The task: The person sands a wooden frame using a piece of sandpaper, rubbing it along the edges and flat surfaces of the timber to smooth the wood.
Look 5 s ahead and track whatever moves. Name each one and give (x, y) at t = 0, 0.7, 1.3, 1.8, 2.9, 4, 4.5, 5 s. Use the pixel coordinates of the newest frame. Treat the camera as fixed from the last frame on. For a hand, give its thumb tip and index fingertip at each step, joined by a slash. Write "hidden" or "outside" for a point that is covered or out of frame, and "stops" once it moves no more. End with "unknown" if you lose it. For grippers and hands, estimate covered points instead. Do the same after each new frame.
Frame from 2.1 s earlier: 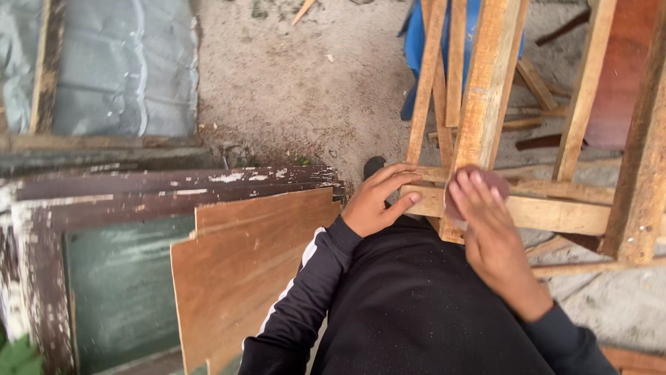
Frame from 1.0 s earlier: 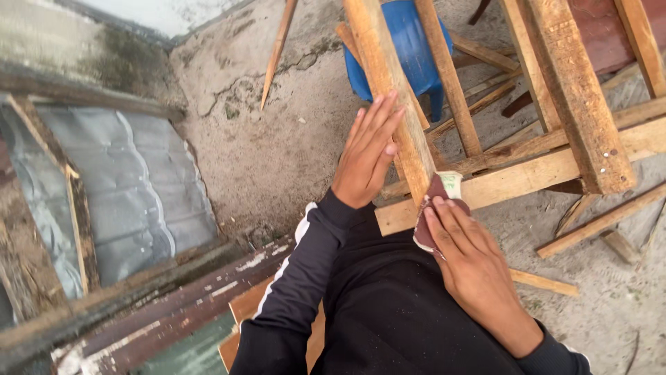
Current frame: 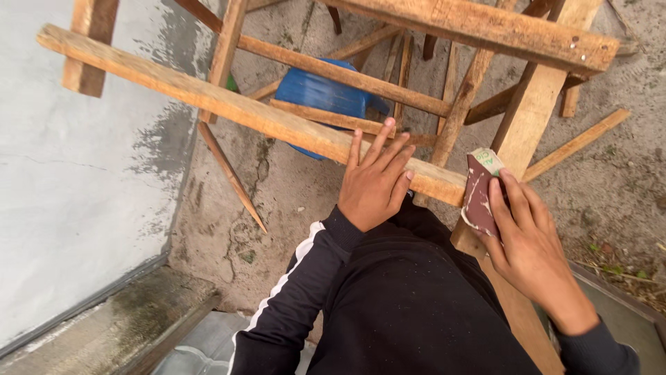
maroon sandpaper piece: (482, 192) (477, 184) (416, 158) (459, 188) (355, 159) (427, 165) (419, 164) (425, 166)
left hand: (410, 172)/(410, 148) (378, 158)/(387, 132) (332, 130)/(339, 116) (324, 128)/(330, 119) (327, 123)/(335, 112) (353, 129)/(363, 121) (351, 127)/(362, 121) (351, 124)/(345, 133)
right hand: (479, 232)/(495, 183) (456, 210)/(487, 168) (413, 181)/(422, 159) (433, 198)/(451, 187) (329, 161)/(343, 157) (426, 195)/(432, 160) (404, 183)/(414, 155) (413, 178)/(408, 156)

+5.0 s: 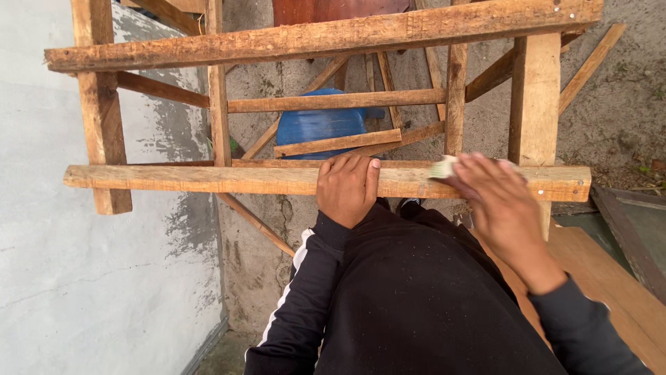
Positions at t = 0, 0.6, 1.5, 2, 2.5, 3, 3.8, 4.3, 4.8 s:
maroon sandpaper piece: (463, 174) (462, 174) (475, 170) (438, 168) (397, 170) (454, 179) (403, 190) (349, 187) (377, 188)
left hand: (375, 159)/(370, 168) (375, 156)/(371, 156) (383, 164)/(380, 151) (327, 169)/(327, 152) (278, 180)/(281, 159) (275, 179)/(278, 159) (277, 181)/(282, 160) (261, 168)/(267, 154) (265, 172)/(269, 156)
right hand: (454, 189)/(442, 170) (459, 187)/(456, 163) (472, 192)/(464, 165) (437, 183)/(430, 159) (383, 182)/(380, 158) (433, 194)/(448, 179) (388, 196)/(390, 198) (343, 196)/(347, 181) (364, 194)/(364, 187)

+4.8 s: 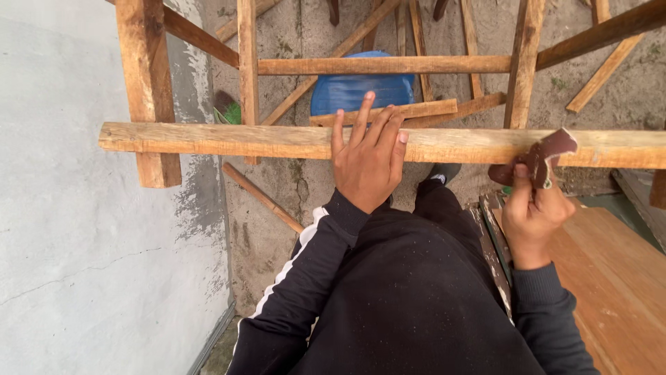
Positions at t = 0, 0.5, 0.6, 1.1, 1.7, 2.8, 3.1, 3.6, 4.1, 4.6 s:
maroon sandpaper piece: (539, 158) (613, 165) (572, 160) (627, 154) outside (591, 159) (528, 147) (469, 142) (526, 148) (533, 146)
left hand: (403, 133)/(398, 115) (416, 133)/(413, 115) (448, 136)/(443, 116) (566, 150)/(569, 115) (586, 144)/(588, 115) (481, 145)/(482, 117) (422, 131)/(417, 112) (399, 143)/(404, 116) stops
right hand: (516, 166)/(517, 157) (598, 169)/(589, 163) (557, 169)/(570, 152) (614, 173)/(615, 160) outside (608, 158)/(608, 138) (522, 162)/(534, 139) (460, 158)/(466, 137) (511, 166)/(528, 142) (526, 155)/(532, 130)

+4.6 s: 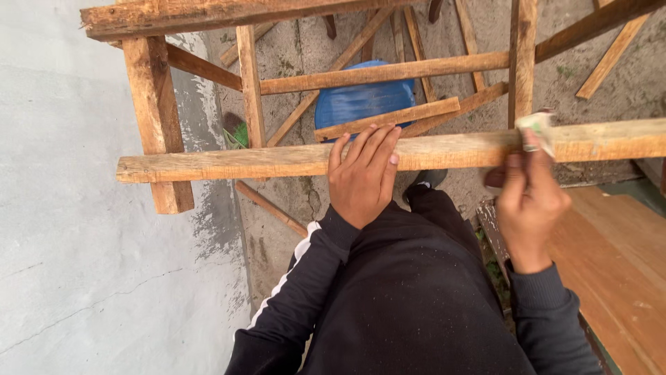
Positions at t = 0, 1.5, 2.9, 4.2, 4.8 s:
maroon sandpaper piece: (529, 144) (621, 127) outside (490, 147) (456, 156)
left hand: (394, 152)/(397, 126) (508, 156)/(497, 118) (553, 133)/(539, 113) (425, 146)/(415, 121) (359, 138)/(357, 126)
right hand: (523, 152)/(525, 128) (603, 141)/(595, 119) outside (480, 181)/(470, 134) (442, 182)/(431, 140)

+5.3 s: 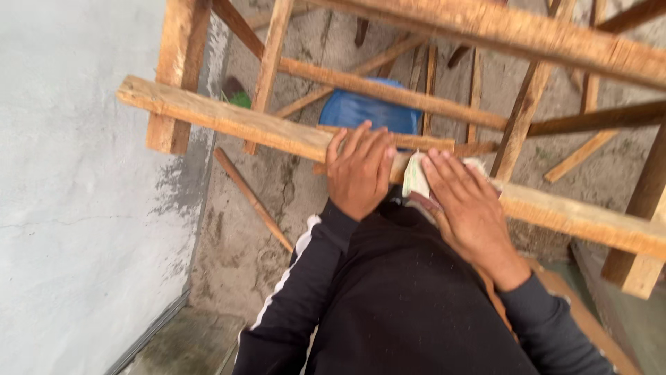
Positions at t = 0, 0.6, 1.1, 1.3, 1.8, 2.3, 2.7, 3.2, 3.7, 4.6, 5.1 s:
maroon sandpaper piece: (437, 179) (442, 175) (452, 182) (445, 179) (431, 172) (418, 159) (393, 154) (392, 150) (439, 178) (470, 179) (587, 221)
left hand: (391, 148)/(389, 133) (420, 181)/(412, 148) (423, 189)/(418, 160) (421, 187)/(414, 155) (393, 157)/(393, 142) (351, 132)/(353, 127) (350, 129)/(348, 127) (350, 129)/(348, 128) (349, 129)/(349, 128) (354, 147)/(356, 127) (446, 202)/(455, 166)
right hand: (424, 201)/(428, 154) (410, 201)/(429, 146) (471, 186)/(469, 160) (454, 179)/(457, 146) (404, 202)/(421, 147) (399, 163)/(415, 153) (386, 161)/(402, 165) (383, 156)/(400, 173) (412, 188)/(436, 153) (453, 180)/(485, 159) (572, 213)/(578, 203)

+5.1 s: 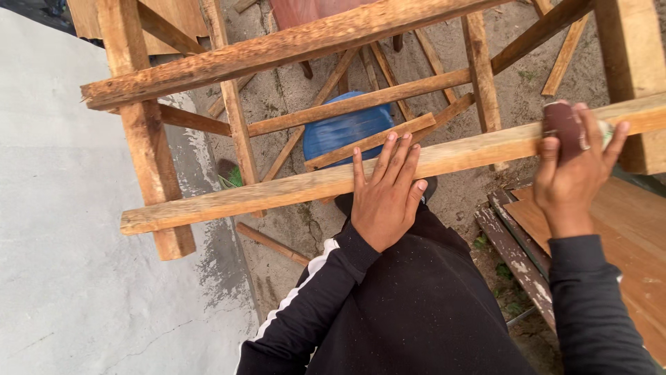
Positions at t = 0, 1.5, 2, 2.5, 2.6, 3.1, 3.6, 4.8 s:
maroon sandpaper piece: (569, 131) (538, 129) (556, 124) (547, 124) (564, 124) (471, 139) (382, 172) (303, 182)
left hand: (424, 183)/(416, 147) (498, 139)/(482, 124) (501, 136)/(483, 129) (489, 139)/(477, 124) (478, 147)/(466, 131) (432, 160)/(416, 131) (289, 183)/(284, 159) (261, 186)/(257, 170)
right hand: (548, 132)/(553, 118) (529, 144)/(535, 107) (543, 135)/(548, 110) (536, 143)/(528, 127) (538, 138)/(536, 121) (449, 173)/(454, 128) (373, 200)/(361, 165) (291, 207)/(284, 165)

